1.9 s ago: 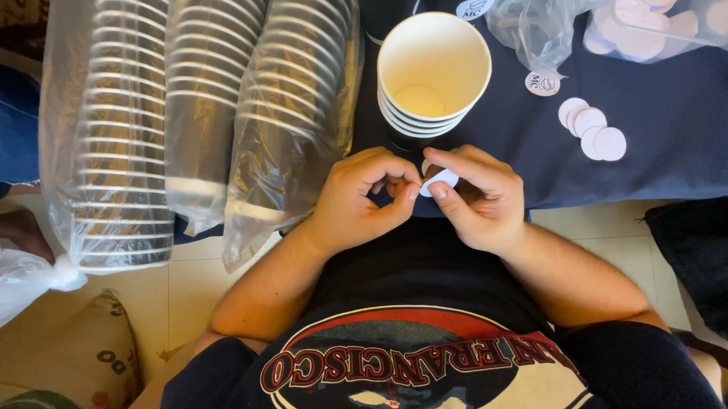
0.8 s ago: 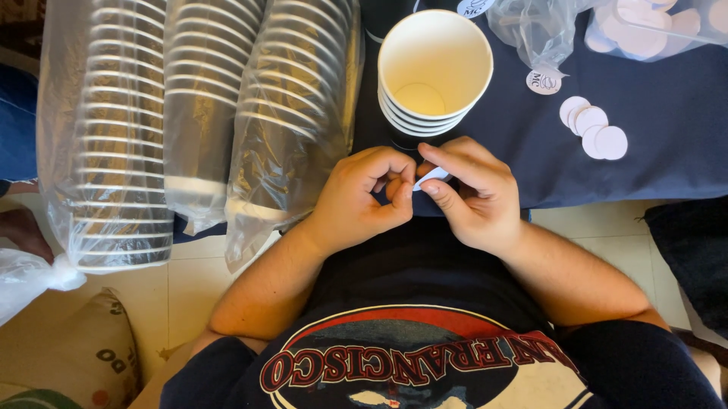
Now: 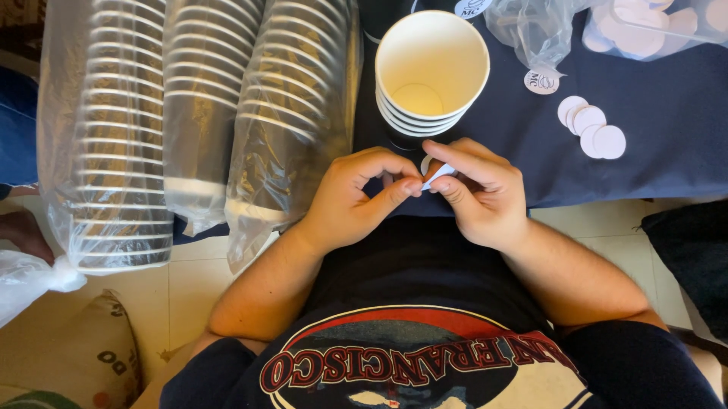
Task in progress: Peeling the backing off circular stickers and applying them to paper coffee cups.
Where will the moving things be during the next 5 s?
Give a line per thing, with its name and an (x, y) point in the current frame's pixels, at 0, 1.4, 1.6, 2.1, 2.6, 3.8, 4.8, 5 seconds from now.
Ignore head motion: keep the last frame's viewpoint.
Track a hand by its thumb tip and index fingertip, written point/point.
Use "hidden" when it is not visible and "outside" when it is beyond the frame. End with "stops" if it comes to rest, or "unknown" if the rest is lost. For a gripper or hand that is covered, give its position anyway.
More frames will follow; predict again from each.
stack of black paper cups: (431, 75) (431, 75) (431, 75) (431, 75) (431, 75) (356, 77) (361, 93) (376, 107)
black paper cup: (411, 140) (411, 140) (411, 140) (411, 140) (411, 140) (425, 118) (437, 132) (453, 147)
black paper cup: hidden hidden hidden hidden hidden (393, 91) (400, 110) (424, 131)
round white MC logo sticker: (438, 176) (423, 176) (424, 180) (423, 182) (446, 197) (444, 150) (442, 166) (446, 180)
round white sticker backing: hidden hidden (427, 171) (481, 138) stops
left hand: (419, 181)/(420, 180) (419, 187)/(419, 181) (413, 184)/(415, 178) (406, 186)/(405, 181) (429, 202)/(428, 204) (408, 146)/(368, 74) (410, 165)/(391, 97) (419, 178)/(413, 109)
right hand: (433, 179)/(425, 147) (414, 198)/(419, 146) (430, 181)/(427, 152) (484, 144)/(478, 129) (459, 196)/(455, 189) (461, 155)/(483, 155) (457, 157)/(486, 144) (462, 160)/(458, 105)

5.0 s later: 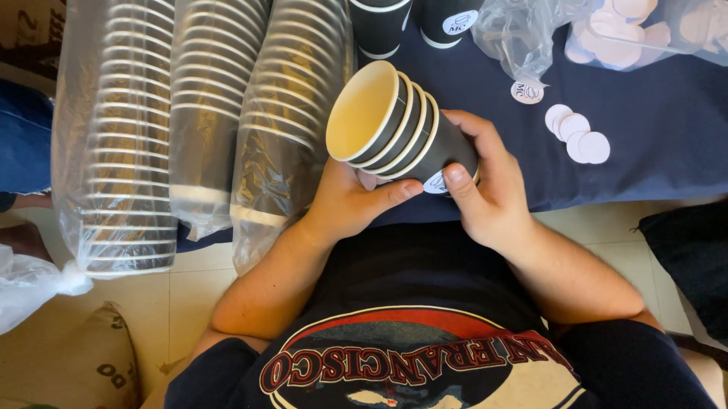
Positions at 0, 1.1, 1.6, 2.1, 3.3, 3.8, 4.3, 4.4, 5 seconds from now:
stack of black paper cups: (371, 115) (319, 117) (341, 83) (372, 95) (417, 83) stops
black paper cup: (444, 151) (532, 66) hidden hidden hidden hidden hidden hidden hidden
black paper cup: (416, 136) (382, 127) (387, 125) (380, 145) (404, 138) stops
round white MC logo sticker: (438, 182) (535, 120) hidden hidden hidden hidden hidden hidden hidden
round white MC logo sticker: (574, 126) hidden hidden hidden (596, 101) (441, 172) (433, 170) (432, 172) (428, 186)
left hand: (413, 181)/(406, 116) (376, 154)/(341, 112) (357, 139)/(331, 81) (402, 150)/(336, 76) (412, 168)/(386, 144) (428, 176)/(427, 172) (416, 171)/(421, 170) stops
right hand: (452, 162)/(448, 113) (486, 118)/(563, 43) outside (514, 36)/outside (572, 112)/(606, 79) (446, 177)/(458, 139) (425, 177)/(428, 154) (427, 177)/(427, 160) (424, 193)/(428, 182)

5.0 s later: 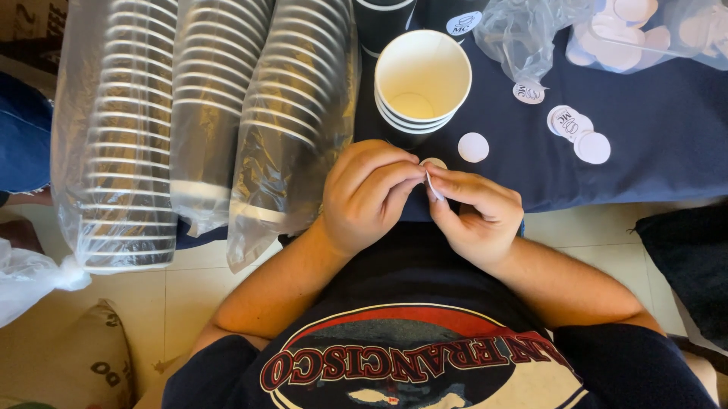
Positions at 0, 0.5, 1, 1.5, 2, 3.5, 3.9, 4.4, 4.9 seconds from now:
round white MC logo sticker: (432, 185) (428, 190) (427, 191) (441, 191) (466, 202) (465, 211) (461, 211) (459, 213) (455, 215)
left hand: (422, 170)/(422, 170) (418, 171)/(420, 174) (417, 176)/(417, 178) (422, 185)/(423, 186) (436, 207)/(437, 198) (438, 223)/(438, 218) (436, 224)/(438, 219) (437, 227)/(436, 220) (433, 226)/(428, 221)
right hand: (427, 193)/(431, 181) (423, 199)/(428, 191) (420, 202)/(427, 192) (437, 200)/(440, 185) (456, 208)/(464, 183) (444, 215)/(450, 195) (445, 215)/(451, 195) (445, 218)/(453, 197) (445, 223)/(450, 201)

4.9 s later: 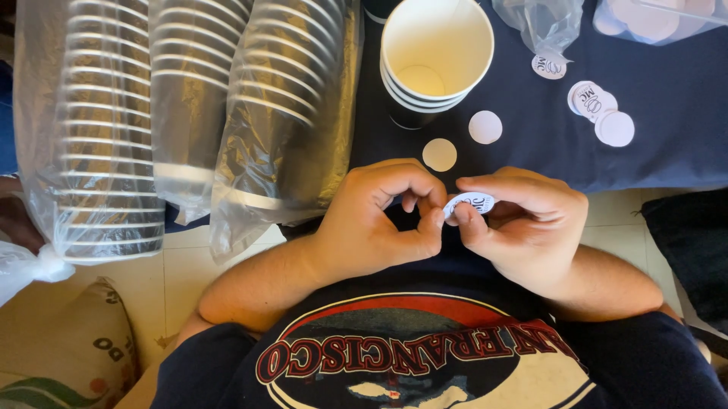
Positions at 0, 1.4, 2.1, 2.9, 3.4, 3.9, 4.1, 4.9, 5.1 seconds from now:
stack of black paper cups: (436, 53) (436, 53) (436, 53) (436, 53) (429, 44) (432, 32) (432, 42) (421, 35) (420, 35)
black paper cup: (415, 116) (415, 116) (415, 116) (415, 116) (419, 110) (432, 122) (430, 122) (421, 121) (421, 122)
round white MC logo sticker: (469, 203) (441, 205) (451, 206) (517, 120) (511, 137) (494, 158) (459, 163) (459, 143) (456, 141)
round white sticker backing: hidden hidden (444, 212) (413, 148) stops
left hand: (445, 216)/(439, 211) (433, 215)/(434, 214) (437, 210)/(439, 212) (433, 170)/(384, 130) (426, 125)/(384, 55) (403, 132)/(409, 81) (412, 138)/(403, 79) (388, 122)/(410, 75) (378, 115)/(417, 76)
right hand: (456, 211)/(463, 187) (447, 193)/(443, 174) (463, 198)/(460, 205) (537, 122)/(533, 105) (529, 137)/(532, 130) (516, 154)/(521, 138) (480, 159)/(502, 134) (478, 133)/(504, 131) (476, 131)/(501, 130)

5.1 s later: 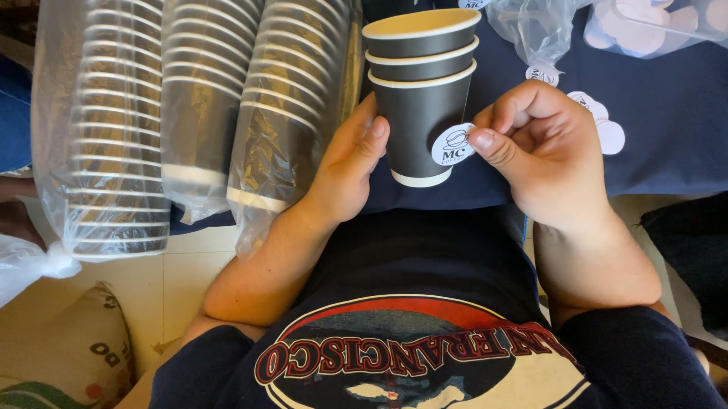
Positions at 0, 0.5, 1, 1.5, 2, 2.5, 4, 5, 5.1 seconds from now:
stack of black paper cups: (421, 44) (424, 46) (424, 54) (432, 68) (413, 104) (399, 143) (393, 81) (412, 57) (412, 57)
black paper cup: (421, 125) (423, 126) (422, 130) (433, 147) (443, 176) (458, 190) hidden hidden hidden
round white MC logo sticker: (454, 144) (441, 144) (434, 151) (434, 166) (443, 196) (452, 215) hidden hidden hidden
round white MC logo sticker: (581, 101) (581, 101) (581, 101) (581, 101) (581, 101) (581, 101) (581, 101) (588, 103) (619, 90)
left hand: (381, 118)/(417, 83) (390, 127)/(408, 77) (423, 159)/(408, 89) (425, 170)/(424, 100) (414, 183)/(423, 114) (421, 201)/(433, 104) (411, 133)/(340, 44) (404, 131)/(353, 76) (413, 141)/(391, 119)
right hand: (474, 135)/(497, 134) (459, 138)/(485, 136) (446, 144)/(484, 146) (443, 154)/(472, 89) (425, 215)/(422, 130) (433, 235)/(417, 137) unknown

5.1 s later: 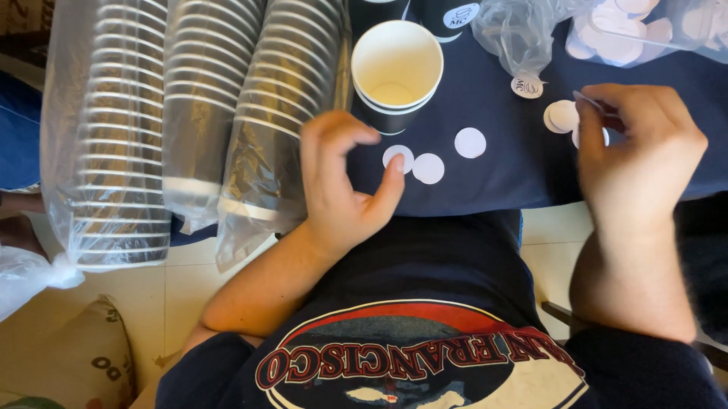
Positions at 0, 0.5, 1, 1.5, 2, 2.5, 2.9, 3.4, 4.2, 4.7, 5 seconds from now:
round white MC logo sticker: (588, 101) (417, 172) (413, 186) (414, 191) (410, 195) (421, 213) (439, 201) (447, 198) (441, 198) stops
left hand: (397, 153)/(374, 133) (414, 165)/(408, 162) (411, 170)/(406, 170) (407, 172)/(402, 175) (404, 178)/(401, 183) (411, 199)/(409, 206) (415, 205)/(413, 199) (426, 214)/(427, 202) (428, 216)/(426, 210) stops
right hand: (581, 108)/(577, 102) (421, 178)/(430, 173) (414, 193)/(425, 189) (412, 196)/(424, 195) (411, 202)/(421, 202) (423, 220)/(433, 220) (442, 205)/(454, 192) (443, 204)/(456, 186) (438, 207)/(445, 183) stops

